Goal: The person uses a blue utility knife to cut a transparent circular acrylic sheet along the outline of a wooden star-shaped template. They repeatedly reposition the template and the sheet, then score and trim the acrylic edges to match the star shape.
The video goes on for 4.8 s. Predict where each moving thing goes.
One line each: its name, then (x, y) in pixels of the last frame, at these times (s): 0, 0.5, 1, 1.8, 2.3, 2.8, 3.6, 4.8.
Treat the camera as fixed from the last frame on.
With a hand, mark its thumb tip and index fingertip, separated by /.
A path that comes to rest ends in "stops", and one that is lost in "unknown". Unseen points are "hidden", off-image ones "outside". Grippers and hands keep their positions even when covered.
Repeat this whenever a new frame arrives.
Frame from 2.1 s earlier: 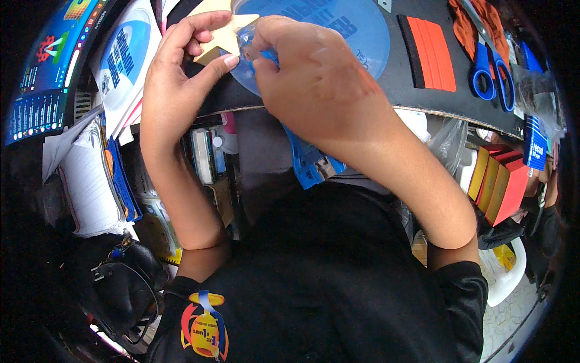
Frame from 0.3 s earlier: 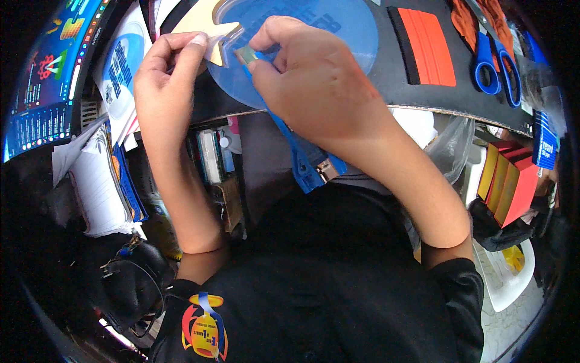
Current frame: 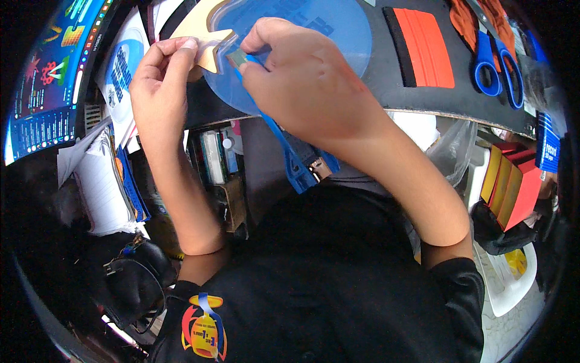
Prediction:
round acrylic trophy with wooden star base: (258, 16) (256, 45) (256, 49) (266, 46) (269, 58) (265, 55) (266, 56) (270, 36)
blue utility knife: (283, 136) (300, 90) (301, 89) (322, 49) (279, 29) (265, 24) (266, 24) (475, 21)
left hand: (187, 40)/(192, 40) (207, 40)/(198, 37) (220, 46)/(219, 27) (218, 49)/(229, 32) (214, 47)/(204, 46) (208, 45)/(201, 46) (208, 45)/(200, 46) (338, 144)/(337, 131)
right hand: (250, 72)/(251, 60) (273, 29)/(278, 33) (275, 36)/(283, 39) (281, 9)/(295, 15) (289, 38)/(254, 27) (281, 35)/(240, 28) (275, 39)/(241, 26) (459, 9)/outside

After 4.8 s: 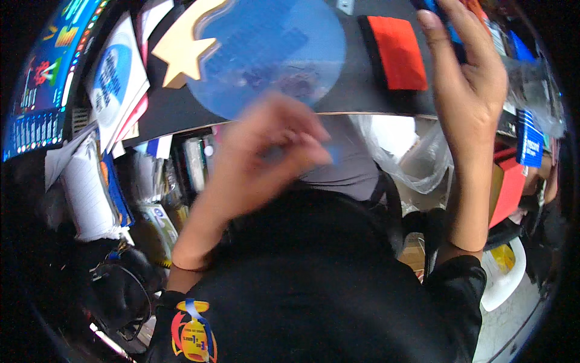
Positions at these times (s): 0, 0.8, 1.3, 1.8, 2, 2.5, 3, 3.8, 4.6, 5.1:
blue utility knife: (444, 23) (487, 91) (425, 82) (398, 35) (395, 34) (385, 30) (385, 30) (393, 21) (239, 80) (233, 84)
left hand: (312, 146)/(311, 133) (397, 133)/(394, 130) (406, 191)/(408, 187) (229, 87)/(164, 43) (231, 115)/(167, 45) (232, 120)/(170, 45) (228, 116)/(171, 44) (224, 121)/(164, 47) stops
right hand: (430, 13)/outside (486, 104)/(483, 60) (425, 77)/(414, 42) (399, 18)/outside (366, 15)/outside (247, 70)/(217, 63) (253, 80)/(213, 74) (390, 30)/(407, 3) (237, 82)/(212, 58) (239, 102)/(226, 86)

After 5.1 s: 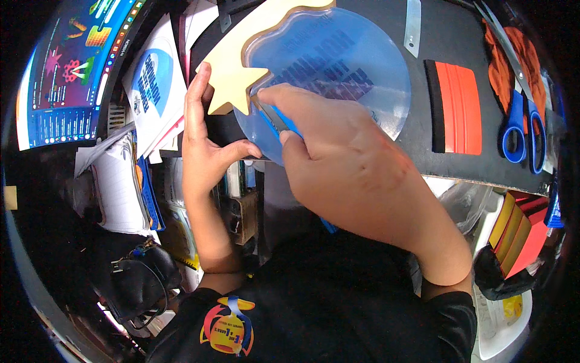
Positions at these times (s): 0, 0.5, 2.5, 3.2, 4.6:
blue utility knife: (285, 125) (275, 130) (302, 148) (329, 225) (540, 212)
left hand: (270, 155)/(205, 66) (269, 155)/(203, 65) (269, 152)/(204, 66) (267, 194)/(262, 172) (451, 185)/(451, 182)
right hand: (291, 152)/(279, 130) (290, 175)/(284, 142) (299, 142)/(265, 104) (360, 235)/(314, 197) unknown

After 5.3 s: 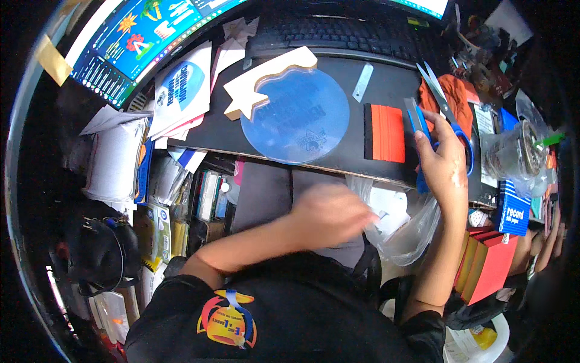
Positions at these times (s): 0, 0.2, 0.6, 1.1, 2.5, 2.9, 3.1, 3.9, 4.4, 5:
round acrylic trophy with wooden star base: (288, 107) (288, 107) (293, 106) (265, 74) (279, 62) (272, 61) (275, 63) (290, 68) (285, 72) (298, 72)
left hand: (360, 223)/(358, 213) (282, 164)/(268, 116) (293, 167)/(291, 124) (208, 53)/(232, 56) (230, 40)/(252, 56) (233, 25)/(262, 5) (234, 28)/(265, 17) (255, 26)/(257, 43) (216, 34)/(239, 52) (225, 33)/(240, 56)
right hand: (421, 134)/(426, 115) (420, 128)/(428, 112) (345, 154)/(346, 104) (288, 53)/(288, 28) (317, 22)/(306, 46) (320, 28)/(301, 30) (312, 42)/(297, 39) (318, 30)/(309, 53) (359, 22)/(274, 56) (285, 42)/(276, 74)

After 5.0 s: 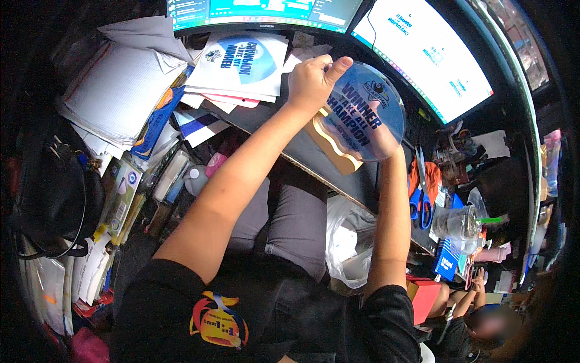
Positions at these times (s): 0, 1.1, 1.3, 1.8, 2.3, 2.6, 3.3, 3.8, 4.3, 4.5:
round acrylic trophy with wooden star base: (357, 118) (358, 118) (355, 123) (306, 108) (302, 101) (304, 101) (296, 99) stops
left hand: (353, 64)/(326, 78) (355, 63)/(332, 76) (357, 57)/(342, 85) (363, 51)/(344, 88) (361, 50)/(338, 87) (362, 50)/(340, 87) (356, 44)/(342, 87) stops
right hand: (372, 97)/(334, 107) (393, 105)/(343, 101) (390, 117)/(355, 117) (318, 159)/(325, 139) (323, 144)/(323, 133) stops

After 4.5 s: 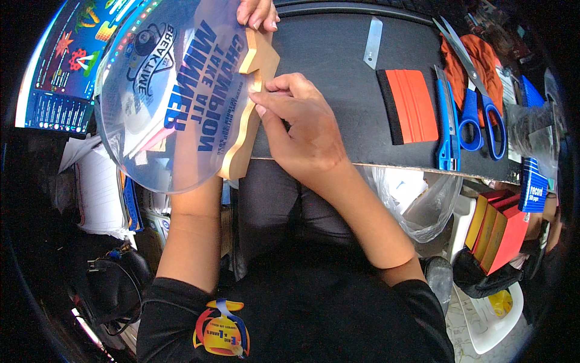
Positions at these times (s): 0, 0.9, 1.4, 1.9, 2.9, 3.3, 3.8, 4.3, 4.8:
round acrylic trophy with wooden star base: (187, 94) (181, 91) (180, 90) (182, 98) (185, 98) (192, 101) (200, 96) stops
left hand: outside/(231, 20) outside/(225, 19) outside/(223, 21) outside/(227, 24) outside/(232, 26) outside/(239, 21) outside/(246, 16) outside/(240, 24) outside/(240, 26)
right hand: (265, 108)/(255, 95) (262, 112)/(254, 98) (262, 110)/(254, 99) (269, 106)/(255, 100) (273, 97)/(269, 89) (261, 96)/(270, 91) (263, 90)/(274, 88) (257, 98)/(269, 100) (256, 95)/(268, 99)

